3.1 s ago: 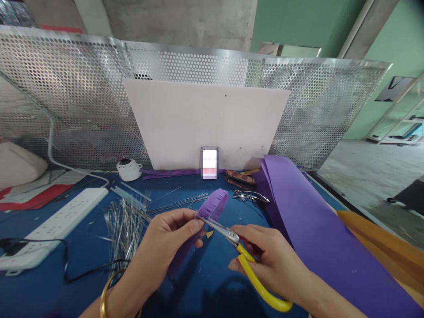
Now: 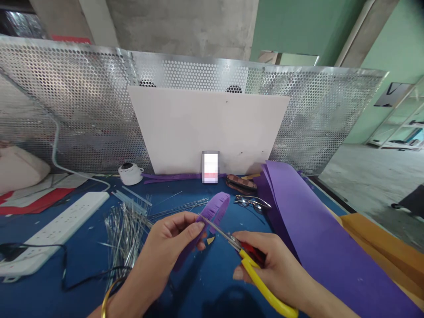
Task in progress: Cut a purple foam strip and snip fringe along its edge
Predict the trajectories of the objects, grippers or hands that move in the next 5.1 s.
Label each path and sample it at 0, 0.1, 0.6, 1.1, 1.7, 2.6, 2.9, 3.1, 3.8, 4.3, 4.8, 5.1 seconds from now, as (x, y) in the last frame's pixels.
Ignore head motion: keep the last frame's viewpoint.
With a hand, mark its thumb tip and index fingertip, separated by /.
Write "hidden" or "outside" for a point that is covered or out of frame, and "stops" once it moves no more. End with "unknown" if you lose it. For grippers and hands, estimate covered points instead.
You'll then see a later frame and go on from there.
right hand: (226, 274)/(236, 266) (227, 275)/(232, 260) (228, 275)/(230, 251) (227, 279)/(228, 251) (228, 280)/(231, 257) (226, 279)/(232, 267) (229, 278)/(235, 272) (228, 279)/(227, 252) (228, 279)/(228, 250) (228, 275)/(229, 253) (229, 275)/(230, 255) (227, 278)/(237, 271)

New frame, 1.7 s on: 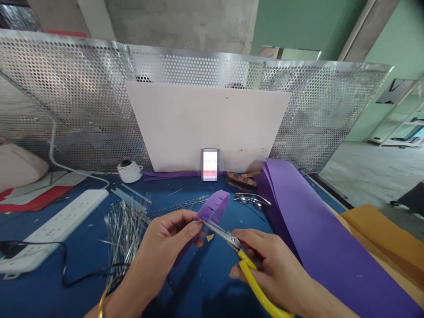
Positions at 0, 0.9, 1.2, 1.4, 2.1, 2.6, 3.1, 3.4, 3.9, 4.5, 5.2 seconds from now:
right hand: (228, 278)/(231, 255) (225, 277)/(232, 265) (228, 276)/(235, 270) (228, 277)/(227, 250) (228, 277)/(228, 248) (228, 273)/(229, 251) (228, 272)/(229, 253) (227, 276)/(237, 269) (227, 274)/(232, 262) (227, 275)/(232, 262) (228, 278)/(226, 245)

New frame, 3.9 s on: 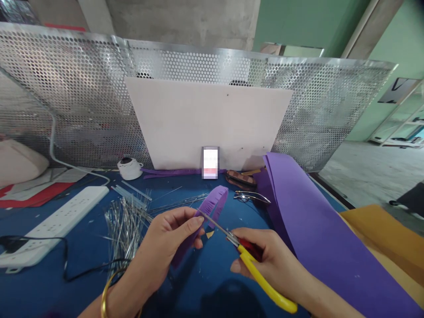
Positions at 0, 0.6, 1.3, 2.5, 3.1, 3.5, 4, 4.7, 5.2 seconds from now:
left hand: (208, 217)/(205, 225) (207, 221)/(206, 229) (206, 217)/(207, 226) (207, 218)/(206, 230) (209, 220)/(207, 231) (210, 222)/(208, 232) (211, 220)/(204, 234) (209, 220)/(206, 231) (207, 217)/(207, 228)
right hand: (227, 270)/(232, 259) (227, 271)/(232, 258) (227, 274)/(226, 242) (227, 268)/(230, 251) (226, 268)/(230, 251) (226, 269)/(230, 253) (225, 272)/(233, 262) (226, 275)/(242, 265) (227, 276)/(227, 246)

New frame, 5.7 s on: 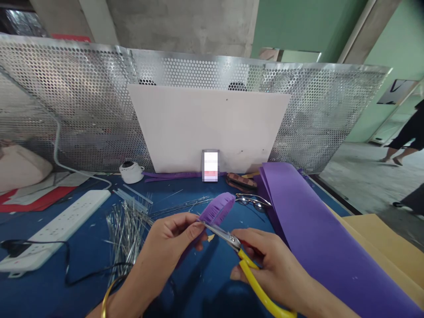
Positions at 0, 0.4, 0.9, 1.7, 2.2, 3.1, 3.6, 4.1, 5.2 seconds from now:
right hand: (227, 279)/(225, 246) (226, 276)/(226, 248) (227, 277)/(226, 245) (226, 271)/(231, 256) (226, 275)/(230, 265) (227, 276)/(230, 253) (226, 272)/(230, 257) (227, 268)/(232, 258) (225, 273)/(236, 266)

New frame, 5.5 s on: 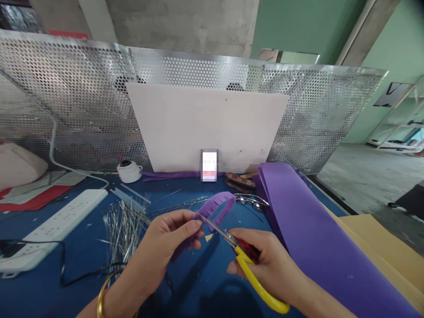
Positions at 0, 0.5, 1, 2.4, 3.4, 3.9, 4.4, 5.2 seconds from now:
purple foam strip: (211, 206) (210, 205) (211, 206) (211, 205) (216, 249) (212, 250) (216, 260) (216, 259)
yellow and red handled scissors: (242, 257) (242, 258) (243, 260) (240, 259) outside outside outside outside
left hand: (206, 221)/(204, 228) (205, 220)/(205, 228) (203, 220)/(205, 228) (202, 215)/(201, 227) (206, 274)/(203, 280) (201, 275)/(199, 281) (203, 284)/(203, 295) (201, 282)/(201, 295)
right hand: (224, 267)/(229, 256) (224, 270)/(224, 247) (225, 270)/(225, 250) (222, 277)/(225, 264) outside outside/(217, 317) outside outside

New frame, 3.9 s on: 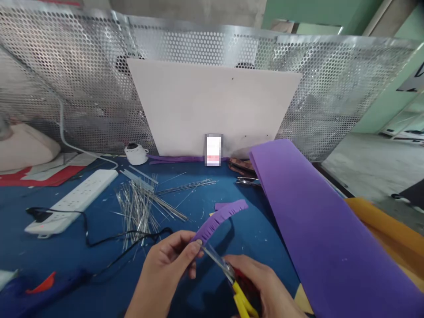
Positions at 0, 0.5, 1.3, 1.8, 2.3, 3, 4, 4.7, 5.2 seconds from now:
purple foam strip: (215, 221) (219, 229) (219, 228) (219, 229) (218, 228) stops
left hand: (205, 239)/(204, 245) (207, 246)/(207, 255) (205, 245)/(205, 255) (203, 242)/(203, 252) (202, 244)/(204, 249) (206, 239)/(204, 254) (205, 242)/(205, 249) (205, 239)/(204, 246) (206, 241)/(203, 251)
right hand: outside/(218, 273) outside/(220, 279) outside/(223, 284) outside/(223, 281) outside/(234, 302) (231, 317)/(222, 294) outside/(229, 293) outside/(236, 303) outside/(231, 297)

